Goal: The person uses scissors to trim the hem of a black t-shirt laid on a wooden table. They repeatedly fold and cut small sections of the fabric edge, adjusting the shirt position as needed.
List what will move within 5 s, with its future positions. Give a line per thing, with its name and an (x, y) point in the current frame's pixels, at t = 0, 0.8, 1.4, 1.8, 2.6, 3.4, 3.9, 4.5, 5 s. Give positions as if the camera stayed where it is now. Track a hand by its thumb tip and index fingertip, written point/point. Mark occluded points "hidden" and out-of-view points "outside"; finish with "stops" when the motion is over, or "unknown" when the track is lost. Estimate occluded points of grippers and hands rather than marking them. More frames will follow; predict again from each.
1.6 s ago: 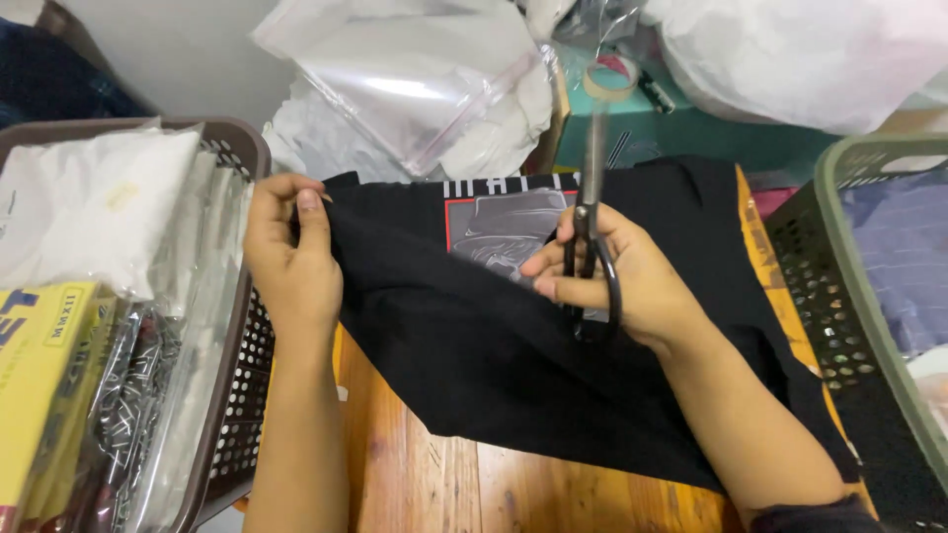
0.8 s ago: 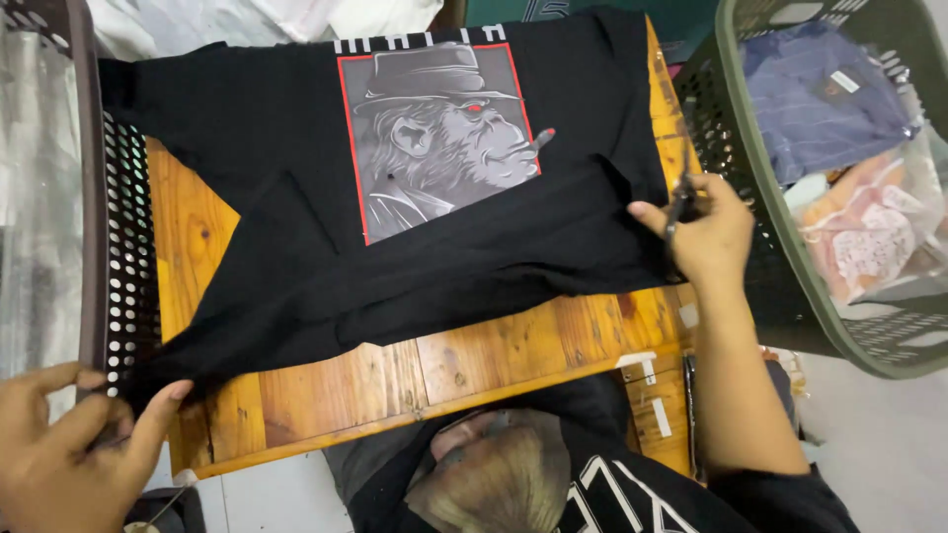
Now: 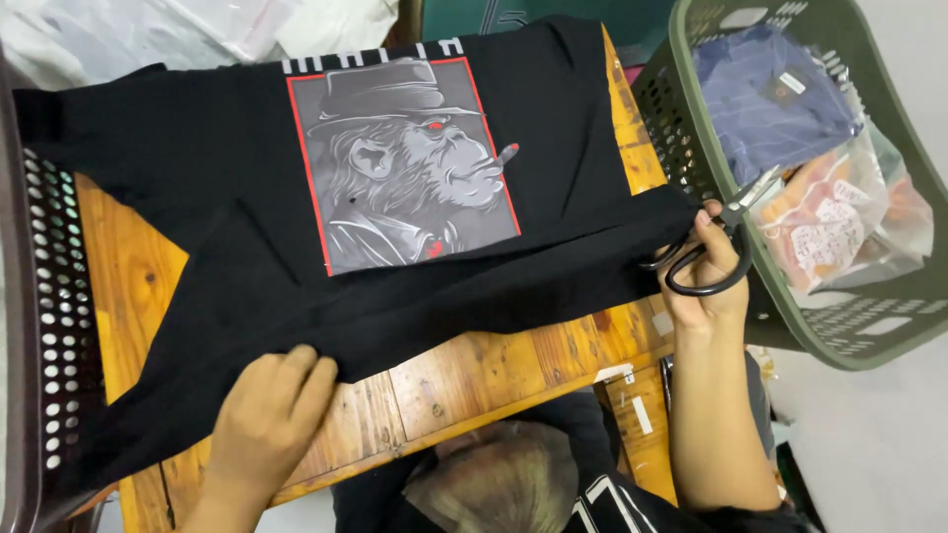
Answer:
black t-shirt with monkey print: (385, 230) (395, 187) (360, 194) (323, 214) (302, 251) (345, 241) (361, 238) (339, 237) (286, 277)
black-handled scissors: (729, 219) (756, 224) (644, 209) (577, 212) (544, 239) (718, 248) (751, 258) (572, 225) (544, 223)
left hand: (321, 370)/(325, 361) (224, 291)/(263, 264) (133, 380)/(129, 370) (212, 430)/(150, 383) (404, 378)/(419, 369) (503, 290)/(527, 275) (546, 298)/(548, 281) (405, 338)/(427, 325) (310, 487)/(265, 431)
right hand: (696, 215)/(710, 207) (710, 223)/(732, 213) (598, 228)/(621, 203) (544, 240)/(557, 219) (512, 249)/(522, 239) (672, 246)/(691, 236) (695, 260)/(720, 253) (523, 266)/(546, 231) (489, 256)/(514, 220)

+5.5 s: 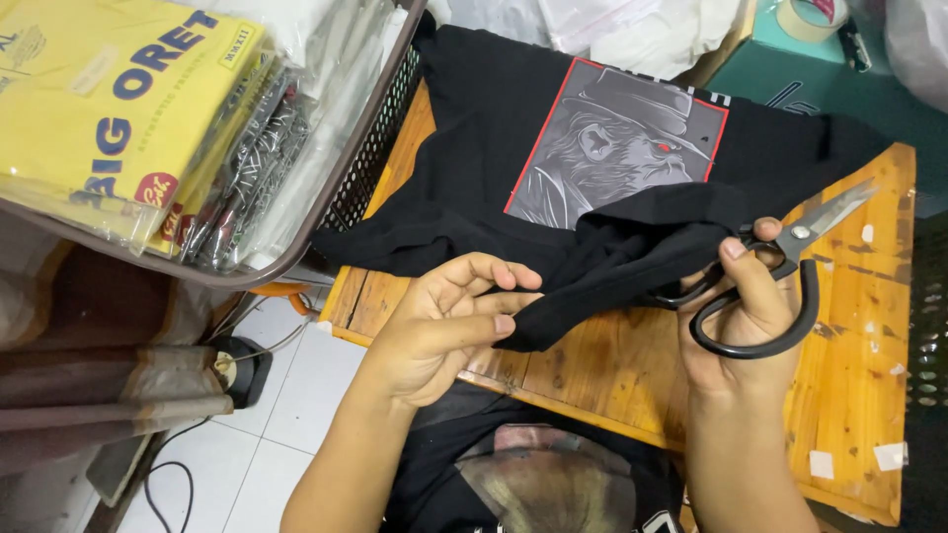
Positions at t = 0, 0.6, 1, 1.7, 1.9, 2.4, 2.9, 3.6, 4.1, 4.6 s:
black t-shirt with monkey print: (585, 192) (585, 180) (587, 150) (617, 94) (607, 84) (582, 52) (576, 88) (561, 105) (583, 70) (583, 76)
black-handled scissors: (788, 244) (763, 214) (888, 128) (704, 74) (694, 35) outside (910, 52) (909, 100) (910, 139) (883, 147)
left hand: (511, 328)/(504, 290) (609, 273)/(619, 257) (639, 180)/(660, 163) (608, 138)/(600, 88) (583, 103)/(572, 57) (700, 68)/(700, 29) (796, 84)/(801, 62) (781, 130)/(793, 108) (772, 85)/(778, 84) (766, 92)/(780, 81)
right hand: (723, 247)/(760, 233) (695, 229)/(730, 206) (776, 157)/(833, 133) (629, 142)/(674, 93) (613, 117)/(665, 52) (712, 89)/(767, 24) (816, 108)/(861, 73) (809, 157)/(868, 109) (871, 161)/(884, 108) (821, 212)/(877, 109)

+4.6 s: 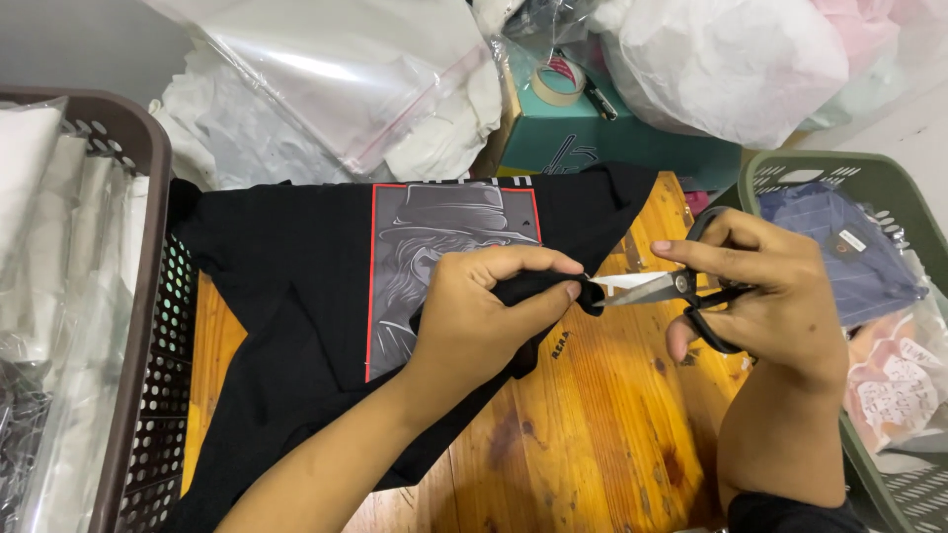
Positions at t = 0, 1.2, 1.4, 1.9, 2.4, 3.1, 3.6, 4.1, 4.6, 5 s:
black-handled scissors: (681, 283) (652, 278) stops
left hand: (573, 285)/(580, 272) (572, 295)/(572, 269) (570, 292)/(575, 269) (567, 291)/(578, 270) (569, 288)/(577, 270) (570, 289)/(578, 272) (588, 301)/(585, 267) (578, 295)/(590, 291) stops
right hand: (661, 351)/(661, 247) (629, 322)/(635, 259) (623, 309)/(636, 255) (620, 303)/(636, 257) (616, 305)/(631, 262) (622, 307)/(632, 264) (630, 322)/(637, 270) (624, 321)/(637, 277) (633, 341)/(636, 261) (619, 318)/(633, 269)

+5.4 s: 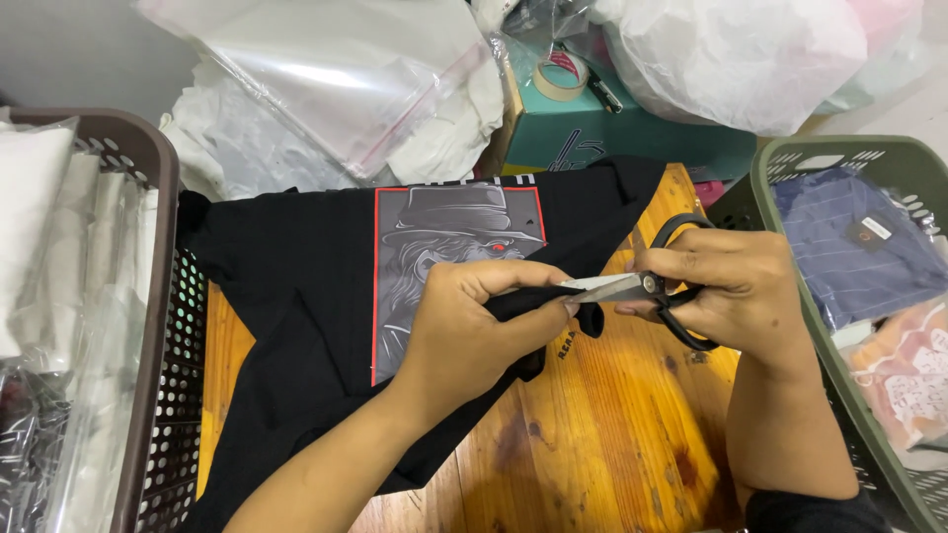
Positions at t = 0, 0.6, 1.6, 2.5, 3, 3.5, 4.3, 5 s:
black t-shirt with monkey print: (390, 323) (388, 321) (391, 322) (394, 323) (398, 323) (400, 324) (435, 314) (440, 314)
black-handled scissors: (650, 284) (652, 284) (657, 287) (659, 284) (665, 277) (672, 251) (724, 235) (732, 232)
left hand: (571, 301)/(588, 297) (568, 304)/(584, 297) (568, 308)/(587, 302) (592, 311)/(588, 307) (585, 309)/(585, 301) (575, 301)/(574, 279) (594, 320)/(590, 311) (581, 327)/(590, 334)
right hand: (613, 309)/(632, 274) (619, 306)/(641, 277) (649, 265)/(649, 263) (666, 244)/(650, 262) (626, 281)/(657, 265) (606, 293)/(643, 268) (651, 282)/(696, 256) (668, 272)/(704, 247)

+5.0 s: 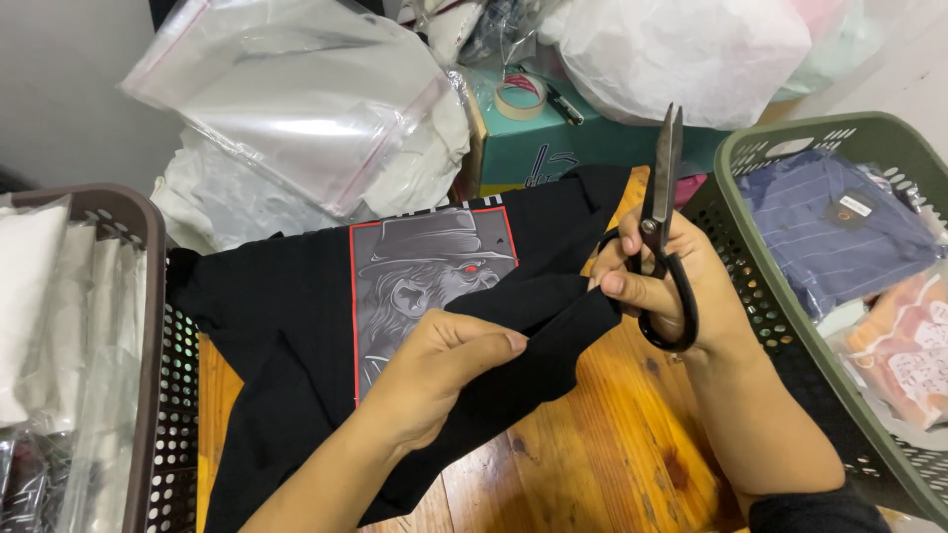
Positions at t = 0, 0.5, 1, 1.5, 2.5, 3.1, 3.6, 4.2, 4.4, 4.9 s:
black t-shirt with monkey print: (388, 343) (381, 354) (355, 397) (339, 430) (343, 423) stops
black-handled scissors: (653, 237) (567, 284) (474, 417) (503, 398) (511, 384) (500, 420) (492, 460) stops
left hand: (523, 342)/(534, 347) (452, 389)/(452, 311) (346, 505)/(414, 499) (345, 514)/(388, 469) outside/(344, 513) (381, 526)/(303, 466) outside/(325, 471) outside/(323, 473) outside/(322, 477) outside/(330, 473)
right hand: (599, 281)/(632, 253) (538, 346)/(557, 301) (461, 490)/(466, 434) (480, 467)/(492, 416) (468, 449)/(493, 404) (496, 516)/(478, 411) (477, 454)/(469, 440) (518, 424)/(478, 441) (515, 428)/(478, 445) (519, 435)/(478, 443)

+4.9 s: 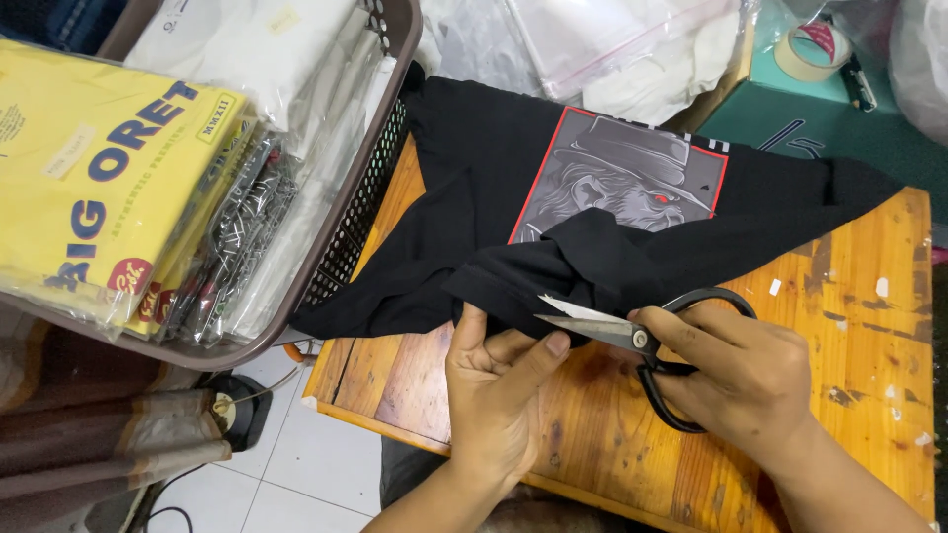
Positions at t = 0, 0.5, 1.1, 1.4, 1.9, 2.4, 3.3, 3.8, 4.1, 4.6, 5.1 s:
black-handled scissors: (643, 339) (640, 339) (645, 340) (641, 337) (636, 337) (635, 339) (637, 340) (634, 340) (630, 340) (628, 340) (668, 324)
left hand: (565, 341)/(512, 265) (564, 340)/(503, 262) (557, 339)/(491, 263) (555, 340)/(492, 262) (553, 338)/(495, 265) (553, 337)/(485, 262) (554, 334)/(505, 265) (555, 336)/(502, 263) (550, 336)/(489, 265) (548, 332)/(496, 264) (554, 335)/(473, 259)
right hand: (677, 336)/(642, 317) (626, 342)/(639, 320) (624, 344)/(636, 322) (611, 345)/(640, 319) (613, 337)/(635, 322) (619, 342)/(636, 324) (631, 342)/(634, 326) (597, 362)/(633, 330) (612, 344)/(629, 325) (620, 362)/(607, 345) (616, 387)/(662, 316)

